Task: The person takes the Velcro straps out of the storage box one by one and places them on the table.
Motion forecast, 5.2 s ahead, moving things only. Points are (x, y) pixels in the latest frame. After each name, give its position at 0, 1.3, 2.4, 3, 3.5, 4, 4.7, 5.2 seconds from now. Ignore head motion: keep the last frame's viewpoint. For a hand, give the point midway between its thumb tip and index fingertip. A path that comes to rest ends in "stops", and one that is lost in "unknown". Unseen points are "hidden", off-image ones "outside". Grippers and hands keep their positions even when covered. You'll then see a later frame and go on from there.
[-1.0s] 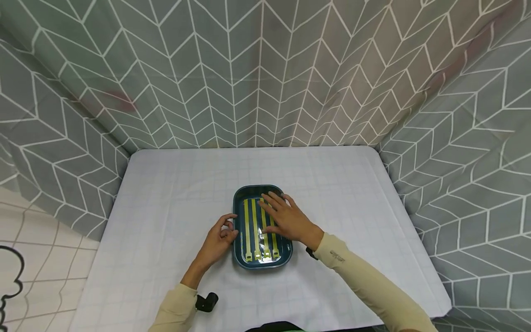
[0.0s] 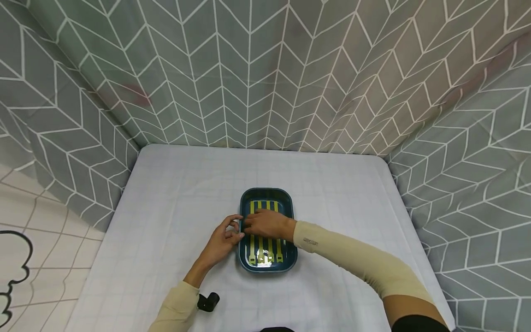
yellow Velcro strap: (252, 235) (252, 233) (252, 232) (251, 223) (249, 219) (263, 204) (299, 192) (316, 203)
right hand: (248, 235) (246, 236) (245, 236) (247, 225) (247, 217) (262, 206) (297, 193) (314, 202)

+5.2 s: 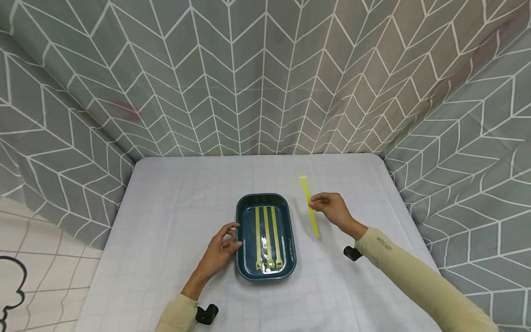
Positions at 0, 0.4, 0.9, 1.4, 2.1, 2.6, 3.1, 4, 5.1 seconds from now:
yellow Velcro strap: (310, 206) (320, 220) (330, 229) (336, 234) stops
right hand: (309, 204) (319, 216) (330, 224) (334, 229) (336, 231) (336, 231) (335, 225) (310, 208) (272, 216)

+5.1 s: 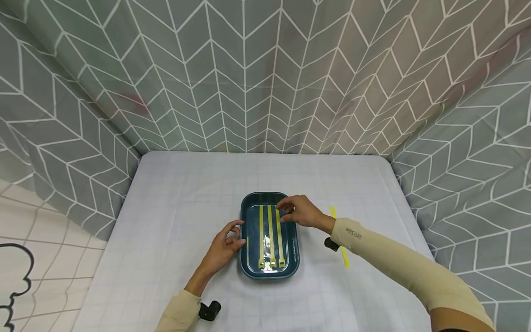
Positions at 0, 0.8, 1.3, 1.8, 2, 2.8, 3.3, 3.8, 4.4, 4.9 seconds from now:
yellow Velcro strap: (261, 237) (261, 237) (261, 237) (261, 237) (261, 237) (261, 237) (258, 235) (259, 231) (259, 201) (283, 195)
right hand: (277, 215) (257, 228) (256, 237) (254, 243) (255, 244) (254, 243) (250, 240) (253, 234) (253, 201) (280, 191)

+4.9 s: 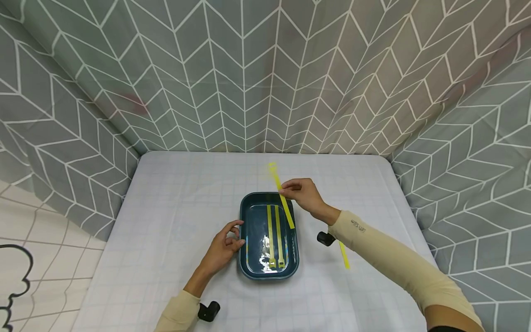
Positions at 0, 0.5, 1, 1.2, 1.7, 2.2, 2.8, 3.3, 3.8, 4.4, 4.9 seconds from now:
yellow Velcro strap: (282, 196) (309, 208) (319, 226) (321, 228) (327, 235) stops
right hand: (279, 191) (307, 202) (317, 220) (319, 223) (325, 230) (326, 231) (327, 232) (327, 233) (326, 228) (314, 211) (297, 205)

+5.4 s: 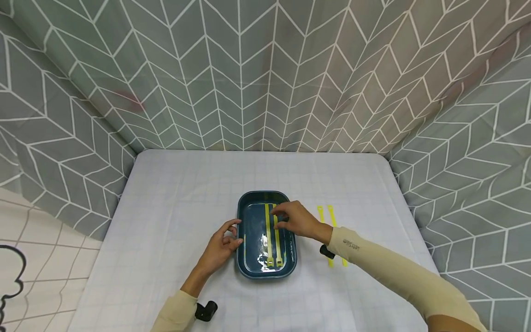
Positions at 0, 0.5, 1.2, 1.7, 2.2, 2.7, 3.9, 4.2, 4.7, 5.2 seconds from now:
yellow Velcro strap: (269, 235) (269, 235) (269, 235) (268, 236) (268, 236) (266, 236) (252, 230) (256, 218) (266, 204) (280, 199)
right hand: (270, 223) (263, 239) (261, 247) (260, 245) (261, 246) (261, 248) (248, 237) (248, 224) (258, 201) (276, 190)

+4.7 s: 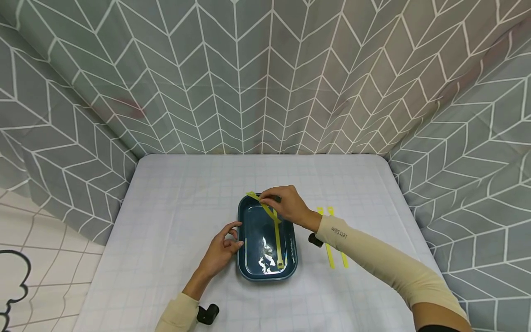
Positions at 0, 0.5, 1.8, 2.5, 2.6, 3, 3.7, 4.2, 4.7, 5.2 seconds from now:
yellow Velcro strap: (265, 206) (279, 200) (314, 218) (315, 232) (316, 233) stops
right hand: (258, 202) (275, 191) (313, 209) (314, 223) stops

